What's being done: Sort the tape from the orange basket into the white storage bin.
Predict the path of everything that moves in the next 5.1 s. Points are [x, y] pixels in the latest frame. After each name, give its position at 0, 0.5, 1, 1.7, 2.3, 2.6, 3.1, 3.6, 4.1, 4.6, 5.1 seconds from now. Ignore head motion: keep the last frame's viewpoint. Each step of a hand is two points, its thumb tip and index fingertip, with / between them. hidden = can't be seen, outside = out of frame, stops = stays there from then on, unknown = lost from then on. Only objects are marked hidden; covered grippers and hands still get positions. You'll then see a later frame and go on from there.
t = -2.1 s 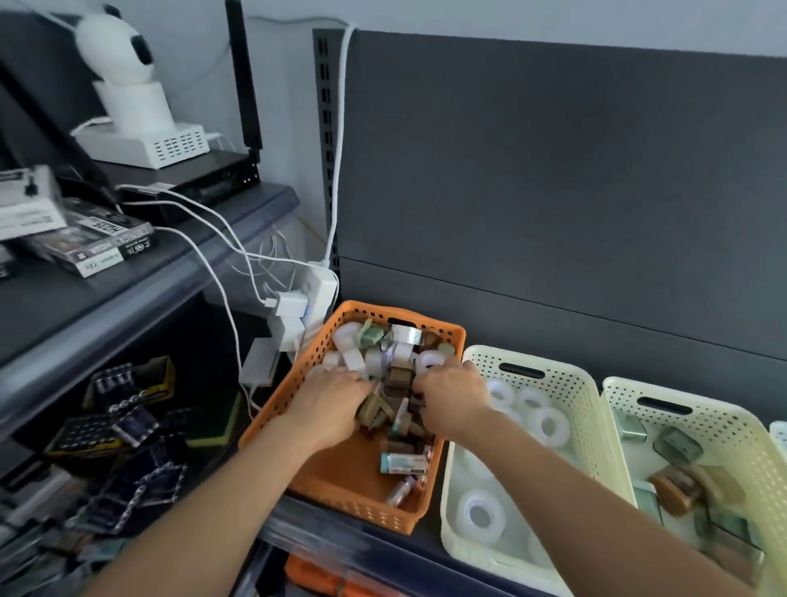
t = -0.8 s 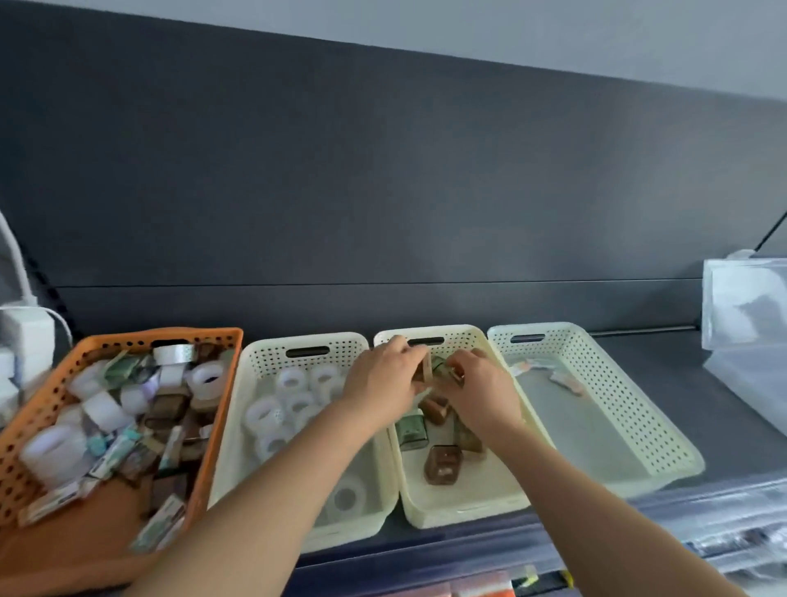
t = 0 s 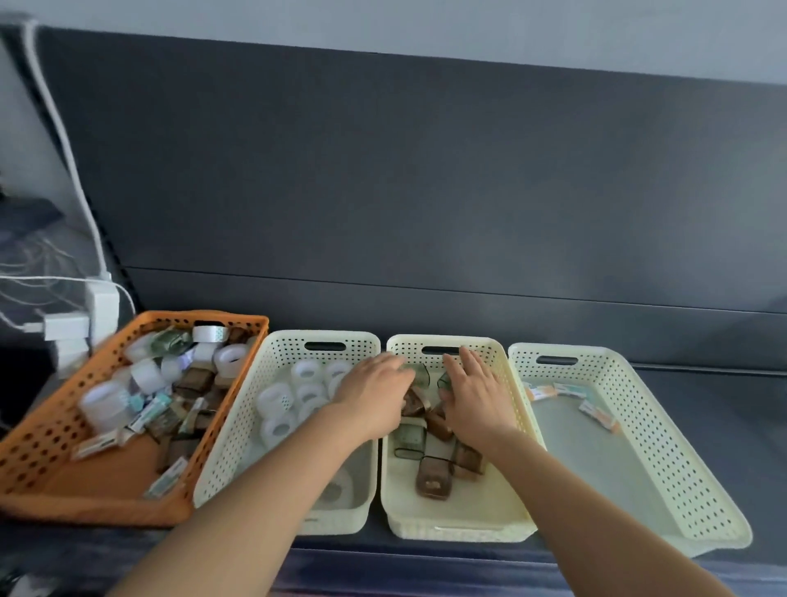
bunch of brown pencil sharpeners: hidden hidden [167, 450] [171, 368] [409, 405] [442, 435] [430, 452] hidden hidden hidden hidden
brown pencil sharpener: hidden hidden [190, 423] [221, 354] [441, 395] [477, 425] [443, 422] hidden hidden hidden hidden
bunch of purple-sleeved erasers: hidden hidden hidden hidden hidden hidden hidden hidden [169, 477] [127, 484] [127, 413]
bunch of teal-sleeved erasers: hidden hidden hidden hidden [188, 427] [188, 427] [188, 427] [185, 430] [182, 433] [196, 438] [181, 407]
left hand: [398, 390]/[408, 378] [218, 389]/[236, 377] [167, 450]/[174, 440] [189, 375]/[200, 348] [413, 407]/[428, 388] [413, 428]/[443, 407] [404, 441]/[417, 438] [241, 420]/[256, 419] [178, 485]/[164, 469] [145, 473]/[136, 461] [132, 423]/[135, 421]
right hand: [442, 383]/[446, 346] [272, 382]/[270, 368] [204, 421]/[201, 411] [211, 363]/[216, 342] [442, 401]/[439, 375] [504, 434]/[481, 408] [462, 420]/[452, 401] [301, 410]/[293, 398] [192, 424]/[179, 415] [212, 419]/[210, 415] [160, 413]/[174, 404]

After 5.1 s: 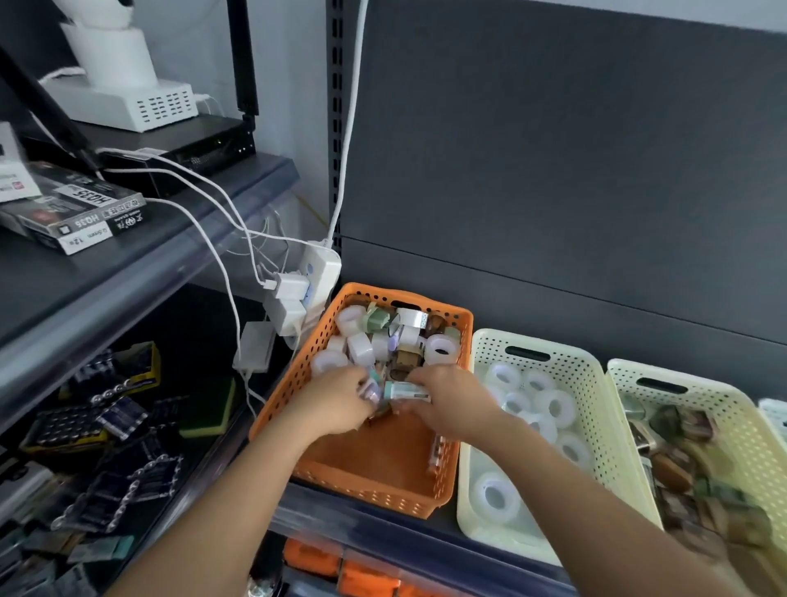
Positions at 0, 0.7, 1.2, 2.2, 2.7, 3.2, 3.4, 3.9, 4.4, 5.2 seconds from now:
bunch of purple-sleeved erasers: [370, 390] [749, 476] outside outside outside hidden hidden hidden hidden hidden
bunch of teal-sleeved erasers: [406, 391] [775, 482] outside outside outside hidden hidden hidden hidden hidden
clear tape roll: [328, 363] [328, 363] [328, 363] [328, 363] [328, 363] [328, 363] [328, 363] [337, 362] [341, 355] [513, 382]
clear tape roll: [359, 348] [359, 348] [359, 348] [359, 348] [359, 348] [359, 348] [359, 348] [362, 350] [358, 335] [543, 393]
left hand: [371, 400]/[371, 398] [747, 485]/[733, 465] outside outside [661, 518]/[648, 482] [395, 464]/[398, 446] [356, 430]/[362, 429] [324, 378]/[333, 367] [336, 347]/[343, 347] [499, 372]/[519, 348]
right hand: [399, 397]/[404, 389] outside/[780, 466] outside outside [730, 517]/[700, 468] [468, 461]/[447, 431] [426, 423]/[415, 405] [371, 364]/[380, 356] [362, 336]/[371, 342] [552, 401]/[548, 381]

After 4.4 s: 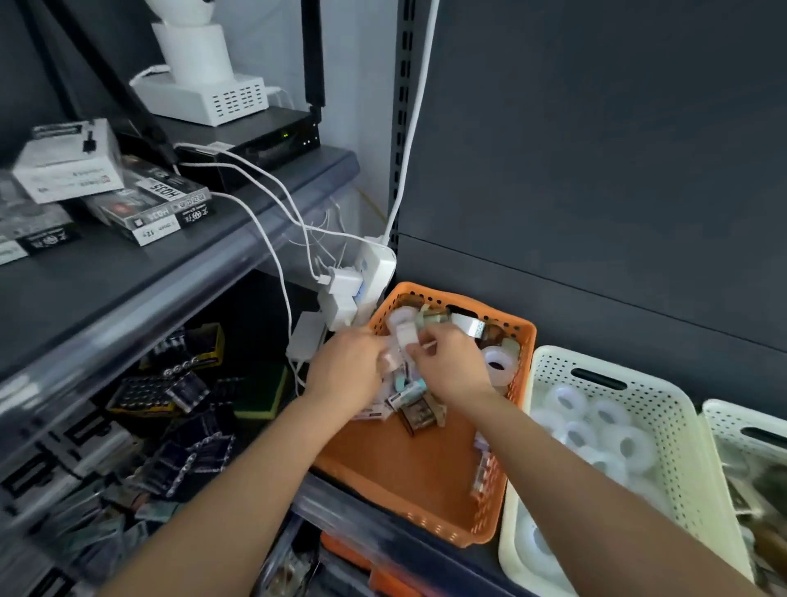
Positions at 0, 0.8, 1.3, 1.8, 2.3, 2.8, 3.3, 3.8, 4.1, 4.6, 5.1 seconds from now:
clear tape roll: [389, 358] [579, 412] [553, 433] [547, 432] [547, 432] hidden hidden hidden hidden hidden hidden
clear tape roll: [408, 338] [616, 430] [576, 414] stops
clear tape roll: hidden [385, 388] [385, 388] [392, 383] [398, 377] [403, 372] [523, 367] [591, 543] stops
clear tape roll: [497, 364] [497, 364] [497, 364] [497, 364] [497, 364] [502, 364] [559, 382] [634, 537] hidden hidden hidden
brown pencil sharpener: hidden hidden hidden hidden hidden [422, 431] [422, 431] [422, 431] [422, 431] [422, 431] [427, 409]
left hand: [383, 351]/[391, 350] [562, 400]/[590, 376] [532, 414]/[571, 385] [378, 390]/[389, 389] [373, 378]/[383, 380] [390, 371]/[389, 385] [520, 361]/[517, 362] [592, 533]/[594, 530] [582, 510]/[581, 503] [417, 432]/[431, 415] [422, 422]/[430, 392]
right hand: [412, 342]/[420, 348] [625, 443]/[623, 417] [600, 442]/[595, 392] [444, 400]/[442, 401] [428, 418]/[420, 394] [495, 368]/[488, 358] [552, 387]/[558, 364] [620, 531]/[611, 497] [622, 515]/[597, 493] [470, 410]/[465, 394] [459, 376]/[454, 349]

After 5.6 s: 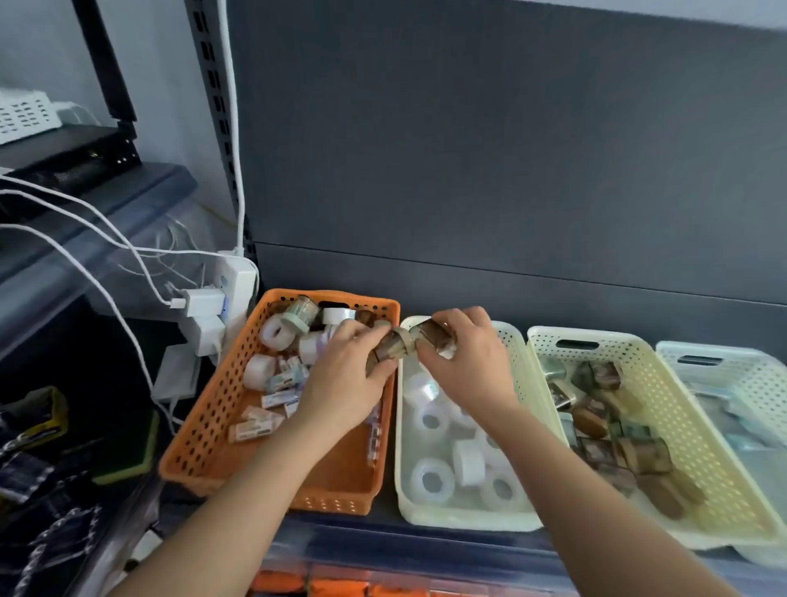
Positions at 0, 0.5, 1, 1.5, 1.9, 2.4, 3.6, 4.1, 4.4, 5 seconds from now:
brown pencil sharpener: [391, 346] [610, 415] [609, 427] hidden hidden hidden hidden hidden hidden hidden
brown pencil sharpener: [432, 335] [632, 403] [617, 407] hidden hidden hidden hidden hidden hidden hidden
bunch of white-sleeved erasers: [256, 426] [256, 426] [256, 426] [256, 426] [267, 431] [282, 438] [382, 365] [701, 423] [785, 429] [757, 468]
bunch of teal-sleeved erasers: hidden [307, 403] [307, 403] [307, 403] [307, 403] [286, 399] [419, 346] [740, 415] outside [767, 443]
left hand: [395, 353]/[389, 314] [600, 417]/[609, 388] [584, 433]/[597, 401] [429, 380]/[431, 371] [273, 413]/[273, 418] [261, 440]/[268, 424] [396, 377]/[379, 353] [727, 440]/[687, 395] outside/[782, 420] [746, 459]/[741, 443]
right hand: [420, 342]/[431, 321] [633, 410]/[634, 380] [628, 412]/[613, 390] [481, 381]/[470, 359] [331, 398]/[323, 386] [294, 401]/[279, 367] [415, 351]/[406, 331] [735, 420]/[716, 392] outside/[777, 415] [785, 467]/[759, 436]

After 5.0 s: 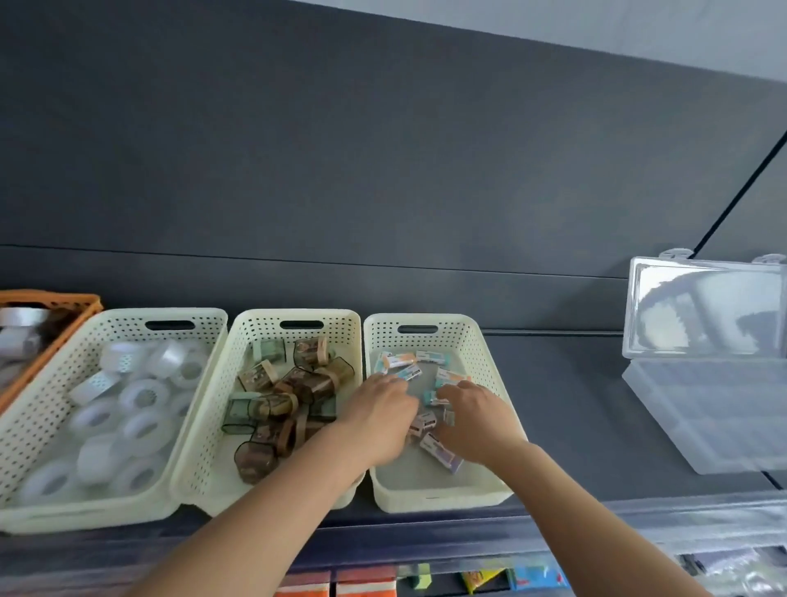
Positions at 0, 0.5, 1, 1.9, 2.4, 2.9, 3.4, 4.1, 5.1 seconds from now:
clear tape roll: outside outside outside outside outside [7, 344] [95, 425] hidden hidden
clear tape roll: outside outside outside outside outside [38, 339] [130, 409] hidden hidden
left hand: [399, 416]/[408, 402] [229, 428]/[244, 395] outside outside outside outside [57, 432]/[71, 438] outside outside
right hand: [439, 418]/[436, 393] [312, 427]/[306, 392] [49, 472]/[48, 432] outside outside [29, 335]/[39, 342] [104, 412]/[120, 388] outside outside

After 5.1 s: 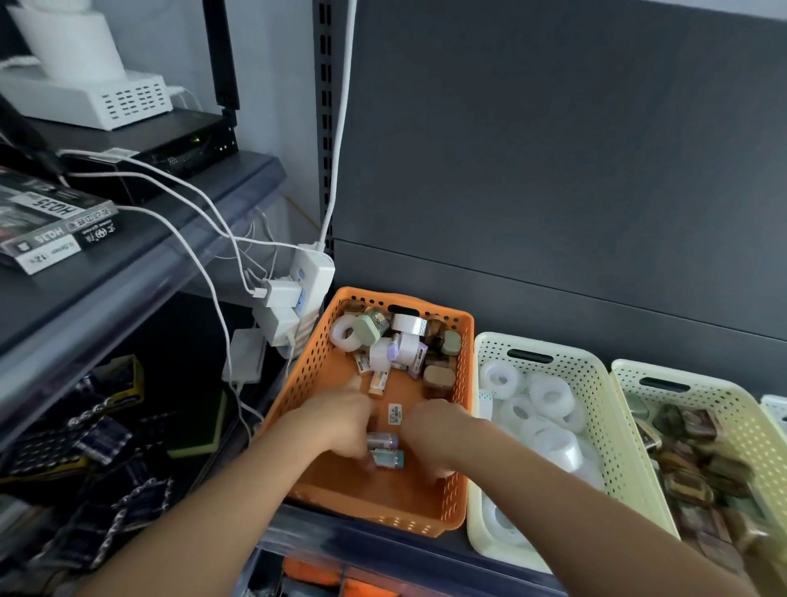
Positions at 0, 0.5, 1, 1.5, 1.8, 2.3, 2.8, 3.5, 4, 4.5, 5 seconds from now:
purple-sleeved eraser: [381, 441] [353, 439] [358, 376] [490, 338] [690, 409] outside outside hidden hidden hidden hidden
teal-sleeved eraser: [387, 459] [351, 464] [367, 413] [533, 364] [777, 451] outside outside hidden hidden hidden hidden
left hand: [373, 463]/[368, 425] [333, 441]/[341, 430] [356, 381]/[367, 365] [483, 332]/[490, 315] [660, 394]/[674, 380] outside outside [735, 467]/[741, 446] [468, 414]/[470, 395] [357, 353]/[374, 305] [381, 332]/[375, 303]
right hand: [429, 461]/[421, 444] [365, 457]/[371, 442] [388, 415]/[391, 414] [518, 375]/[547, 376] [718, 449]/[769, 456] outside outside outside [532, 429]/[520, 398] [416, 366]/[404, 339] [427, 367]/[435, 325]

